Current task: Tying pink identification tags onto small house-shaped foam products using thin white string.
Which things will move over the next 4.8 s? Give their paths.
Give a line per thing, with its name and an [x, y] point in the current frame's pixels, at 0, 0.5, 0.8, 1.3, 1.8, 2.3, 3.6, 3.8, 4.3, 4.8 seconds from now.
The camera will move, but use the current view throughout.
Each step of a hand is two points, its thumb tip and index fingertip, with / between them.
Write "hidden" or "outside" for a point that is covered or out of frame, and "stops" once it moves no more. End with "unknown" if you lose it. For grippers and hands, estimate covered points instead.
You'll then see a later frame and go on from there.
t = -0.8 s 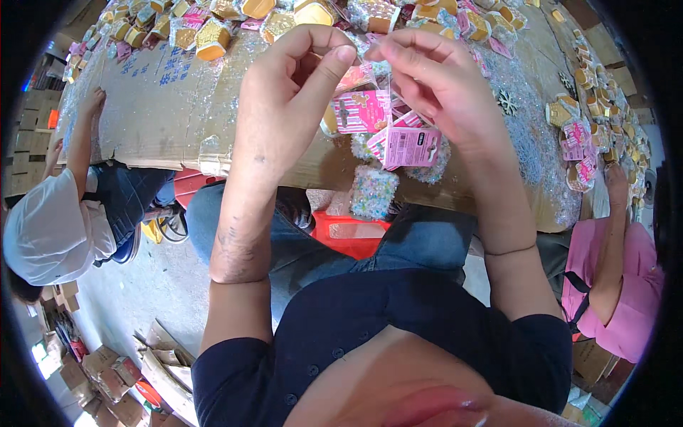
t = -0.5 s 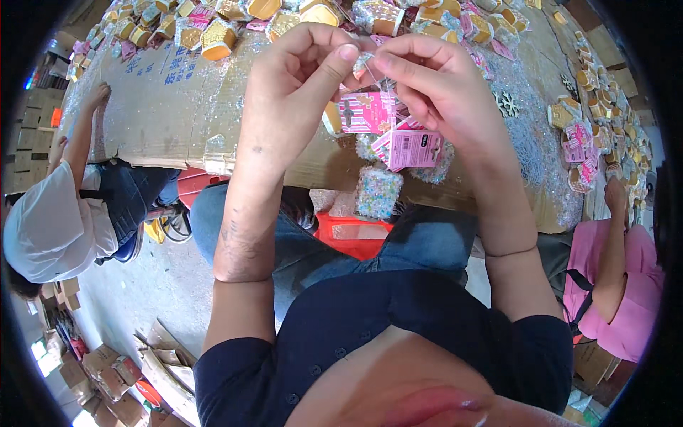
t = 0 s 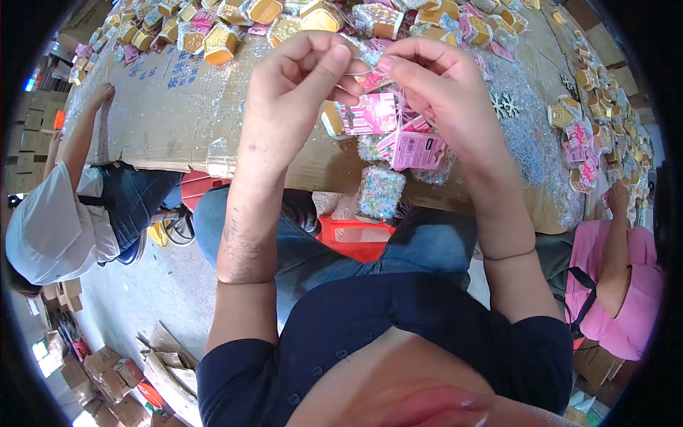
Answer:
glittery foam house with pastel beaded roof: [381, 193] [382, 193] [383, 193] [383, 194] [381, 198] [386, 196] [396, 186] [393, 185] [378, 186] [398, 188]
thin white string: [396, 98] [400, 107] [403, 108] [400, 117] [366, 83] [374, 76] [401, 106] [412, 106] [397, 110] [394, 109]
left hand: [340, 49]/[351, 49] [371, 89]/[381, 46] [368, 85]/[366, 68] [367, 79]/[368, 80] [338, 67]/[346, 83] [350, 51]/[364, 58] [388, 98]/[380, 95] [390, 98]/[388, 90] [382, 103]/[382, 97] [371, 85]/[395, 110]
right hand: [386, 63]/[374, 59] [391, 67]/[378, 65] [389, 70]/[378, 67] [384, 90]/[383, 85] [386, 93]/[383, 91] unknown

